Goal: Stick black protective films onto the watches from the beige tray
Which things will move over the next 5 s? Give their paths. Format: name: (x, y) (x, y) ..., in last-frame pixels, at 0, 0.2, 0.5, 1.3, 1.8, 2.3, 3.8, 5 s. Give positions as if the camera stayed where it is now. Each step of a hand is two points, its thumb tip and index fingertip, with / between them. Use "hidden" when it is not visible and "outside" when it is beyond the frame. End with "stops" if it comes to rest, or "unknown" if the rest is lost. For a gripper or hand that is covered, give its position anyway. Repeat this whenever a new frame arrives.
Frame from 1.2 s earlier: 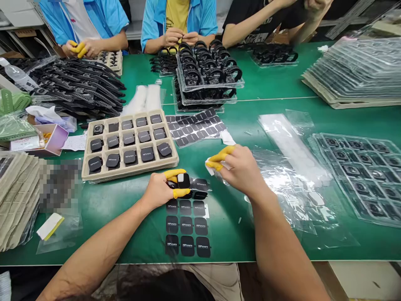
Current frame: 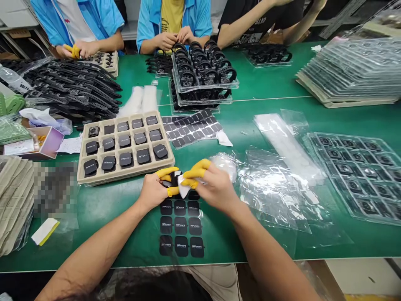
white wiping cloth: (184, 186) (181, 177) (179, 184) (216, 159) (176, 174) (188, 167) (206, 159) (206, 159)
clear sheet of black protective films: (181, 218) (181, 218) (181, 218) (181, 218) (181, 218) (181, 218) (180, 204) (174, 218)
black protective film: hidden hidden hidden hidden hidden hidden (190, 169) (179, 179)
left hand: (183, 190)/(179, 170) (183, 190)/(179, 171) (183, 190)/(178, 170) (184, 188)/(177, 169) (183, 189)/(178, 170) (184, 188)/(178, 168) (179, 182)/(169, 164) (183, 190)/(181, 171)
right hand: (190, 175)/(184, 176) (188, 170)/(184, 173) (190, 171)/(187, 173) (208, 160)/(211, 154) (187, 169)/(185, 173) (198, 164)/(197, 169) (188, 167)/(193, 162) (181, 178)/(186, 175)

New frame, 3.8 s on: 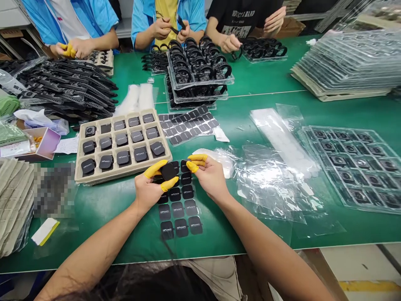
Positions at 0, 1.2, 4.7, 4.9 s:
black square smartwatch body: (170, 171) (177, 177) hidden (105, 128)
black square smartwatch body: (90, 130) (90, 130) (83, 130) (150, 153)
clear sheet of black protective films: (177, 201) (173, 214) stops
black protective film: (186, 166) (177, 175) hidden (105, 128)
left hand: (176, 179)/(166, 162) (180, 187)/(178, 168) unknown
right hand: (184, 164)/(190, 159) (178, 175)/(183, 172) (88, 129)/(90, 124) (142, 154)/(143, 147)

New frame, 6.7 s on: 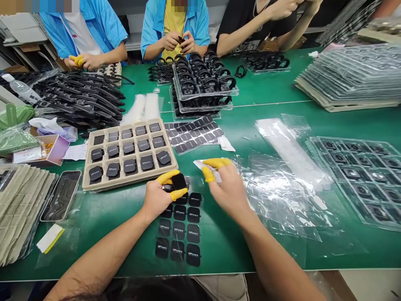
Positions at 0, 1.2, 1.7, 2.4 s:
black square smartwatch body: (179, 181) (172, 176) (183, 186) (183, 186)
clear sheet of black protective films: (179, 223) (193, 216) (185, 231) (185, 231)
left hand: (186, 191)/(179, 173) (181, 185)/(170, 166) (187, 196)/(185, 176) (187, 195)/(184, 177)
right hand: (206, 170)/(203, 166) (193, 180)/(194, 179) (186, 184)/(190, 180) (185, 182)/(189, 180)

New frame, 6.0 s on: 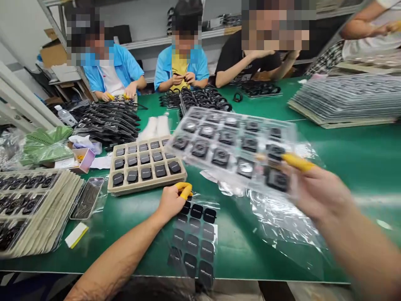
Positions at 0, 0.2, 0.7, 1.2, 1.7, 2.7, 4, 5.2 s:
black square smartwatch body: (277, 179) (192, 164) (176, 167) (173, 165) (193, 190) (190, 189) (187, 191) (190, 190)
white wiping cloth: (210, 176) (210, 176) (210, 176) (210, 176) (210, 176) (221, 175) (188, 195) (203, 185)
clear plastic tray of watches: (231, 150) (157, 155) (146, 161) stops
left hand: (190, 189)/(192, 188) (189, 190)/(193, 190) (188, 192)/(194, 189) (188, 191)/(193, 190) (199, 201)/(190, 179) (199, 199)/(191, 183) (198, 203)/(191, 185) (197, 199)/(190, 183)
right hand: (280, 158)/(268, 158) (188, 149)/(185, 148) (181, 155)/(181, 154) (172, 169)/(180, 168) (192, 187)/(196, 184) (241, 176)/(240, 180) (196, 188)/(195, 189) (201, 184)/(206, 186)

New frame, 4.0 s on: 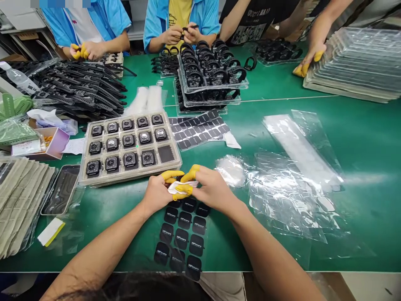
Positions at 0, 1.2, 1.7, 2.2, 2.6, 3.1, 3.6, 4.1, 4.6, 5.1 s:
black square smartwatch body: (179, 181) (182, 181) (182, 182) (184, 182) (183, 181) (179, 181) (180, 179) (186, 179) (186, 187) (186, 185)
white wiping cloth: (180, 187) (198, 176) (183, 190) (208, 176) (196, 169) (180, 181) (206, 156) stops
left hand: (191, 197)/(184, 175) (190, 193)/(183, 173) (190, 197)/(184, 176) (192, 197)/(185, 175) (190, 195)/(184, 175) (190, 194)/(183, 175) (187, 190)/(179, 171) (189, 190)/(184, 174) (193, 200)/(186, 177) (192, 200)/(186, 177)
right hand: (190, 180)/(188, 181) (196, 176)/(201, 178) (188, 187)/(192, 186) (202, 174)/(209, 175) (192, 172)/(197, 175) (188, 175)/(190, 178) (191, 179)/(184, 170) (191, 175)/(188, 170) (193, 177)/(191, 178) (192, 173)/(190, 173)

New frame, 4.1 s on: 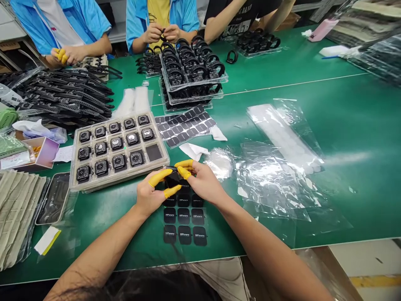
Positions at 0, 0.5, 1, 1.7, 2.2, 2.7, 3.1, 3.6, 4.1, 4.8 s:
clear sheet of black protective films: (184, 208) (184, 208) (184, 208) (184, 208) (184, 208) (184, 208) (174, 215) (176, 212) stops
black protective film: hidden hidden hidden hidden (197, 195) (197, 197) (190, 193) (197, 177) (176, 178) (175, 179)
left hand: (178, 187)/(172, 171) (182, 195)/(174, 174) (182, 196)/(175, 174) (183, 195)/(176, 173) (182, 193)/(174, 171) (182, 195)/(174, 172) (183, 197)/(176, 174) (181, 192)/(172, 171) stops
right hand: (178, 172)/(176, 167) (181, 173)/(179, 175) (179, 169)/(178, 169) (190, 181)/(188, 183) (200, 169)/(199, 171) (191, 186)/(189, 189) (192, 191)/(190, 194) (196, 174)/(197, 175) (175, 177)/(181, 174) (174, 179)/(180, 174)

